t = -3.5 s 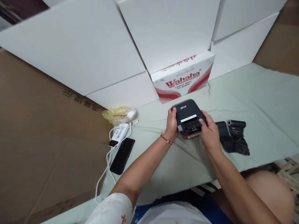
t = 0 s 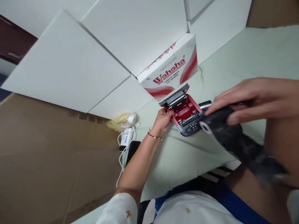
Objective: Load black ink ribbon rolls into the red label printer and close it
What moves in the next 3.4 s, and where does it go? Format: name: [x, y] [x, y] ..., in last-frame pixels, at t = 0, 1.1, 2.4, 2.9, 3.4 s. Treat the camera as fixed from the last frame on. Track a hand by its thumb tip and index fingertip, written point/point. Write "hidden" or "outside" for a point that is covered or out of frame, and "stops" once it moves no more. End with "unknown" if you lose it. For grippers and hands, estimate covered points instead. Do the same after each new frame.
red and black label printer: [185, 114] [179, 113] [179, 112] [182, 113] [182, 114]
black ink ribbon roll: [219, 121] [178, 111] [180, 115] [180, 115] hidden
left hand: [175, 113]/[172, 111] [187, 134]/[192, 129] [195, 138]/[198, 127] [194, 138]/[198, 126] [177, 128]/[170, 122]
right hand: [214, 119]/[201, 114] [179, 109]/[175, 106] [173, 100]/[170, 95] [188, 109]/[180, 109] [197, 114]/[185, 115]

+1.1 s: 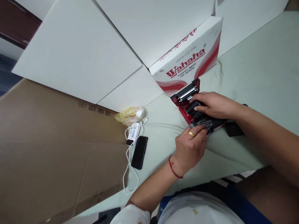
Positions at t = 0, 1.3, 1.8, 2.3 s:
black ink ribbon roll: [194, 108] [201, 114] [201, 114] hidden
left hand: [204, 135]/[210, 131] [213, 141]/[217, 128] [211, 141]/[218, 128] [193, 127]/[185, 120]
right hand: [195, 107]/[189, 103] [191, 96]/[187, 90] [208, 108]/[197, 107] [217, 114]/[201, 113]

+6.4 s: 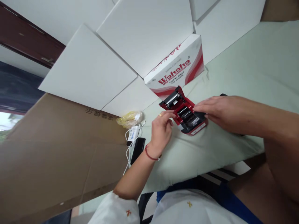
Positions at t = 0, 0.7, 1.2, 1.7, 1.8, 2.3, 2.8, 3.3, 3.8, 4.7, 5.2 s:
black ink ribbon roll: [185, 114] [185, 114] [185, 114] [185, 114] [185, 114] [182, 113] [183, 113] [185, 113] [192, 107] [191, 98] [191, 98]
black ink ribbon roll with crinkled end: hidden [228, 103] [228, 103] [228, 103] [228, 103] [228, 103] [228, 103] [228, 103] [226, 102] [225, 100] [233, 86]
left hand: [165, 120]/[177, 114] [168, 131]/[182, 116] [176, 124]/[180, 114] [181, 123]/[166, 108] [181, 124]/[166, 108] [161, 125]/[164, 125] [167, 120]/[170, 123] [167, 120]/[170, 122] [168, 120]/[171, 122] [168, 121]/[170, 122] [180, 115]/[176, 111]
right hand: [207, 114]/[195, 115] [207, 127]/[191, 126] unknown

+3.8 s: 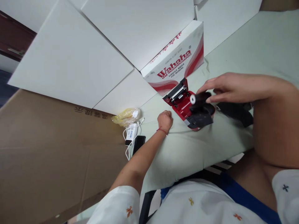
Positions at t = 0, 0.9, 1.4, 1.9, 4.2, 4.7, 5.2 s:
black ink ribbon roll: [201, 100] [203, 89] stops
black ink ribbon roll with crinkled end: [231, 94] [227, 93] [237, 77] hidden hidden hidden [188, 109]
left hand: [168, 116]/[171, 118] [168, 117]/[171, 118] [183, 110]/[177, 106] [190, 113]/[184, 101] [196, 136]/[199, 120] [174, 134]/[180, 124] [172, 132]/[177, 125]
right hand: [207, 100]/[195, 97] [228, 91]/[219, 88] [237, 83]/[232, 75] unknown

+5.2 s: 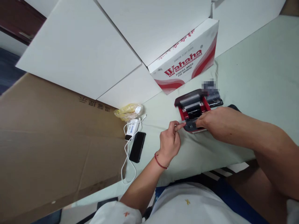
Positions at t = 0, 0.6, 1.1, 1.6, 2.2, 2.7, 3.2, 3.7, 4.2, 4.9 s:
black ink ribbon roll: [214, 101] [214, 101] [214, 101] [214, 101] [212, 96] [216, 108] [193, 107] [193, 107] [195, 115] hidden
black ink ribbon roll with crinkled end: [193, 110] [192, 110] [192, 107] [247, 97] stops
left hand: [174, 133]/[180, 126] [166, 137]/[174, 134] [165, 134]/[170, 133] [165, 133]/[170, 132] [166, 134]/[170, 132] [166, 135]/[171, 133] [168, 133]/[175, 129] [191, 140]/[202, 128] [192, 145]/[203, 137] [187, 123]/[176, 117]
right hand: [211, 125]/[204, 131] [197, 105]/[193, 109] [198, 106]/[191, 105] [251, 96]/[245, 94] [215, 101]/[210, 97] [216, 107]/[208, 106] [194, 105]/[189, 101] [191, 103]/[187, 104] [202, 106]/[202, 109] unknown

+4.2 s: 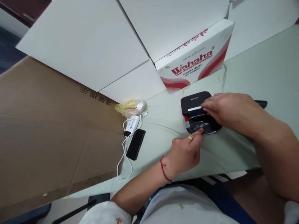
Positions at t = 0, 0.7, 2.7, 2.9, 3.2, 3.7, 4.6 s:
black ink ribbon roll: [244, 122] [244, 122] [244, 122] [244, 122] [244, 122] [244, 122] [228, 122]
black ink ribbon roll: [200, 118] hidden hidden hidden [199, 110] [223, 114] [226, 110]
left hand: [194, 149]/[206, 141] [190, 125]/[179, 118] [166, 123]/[170, 124] stops

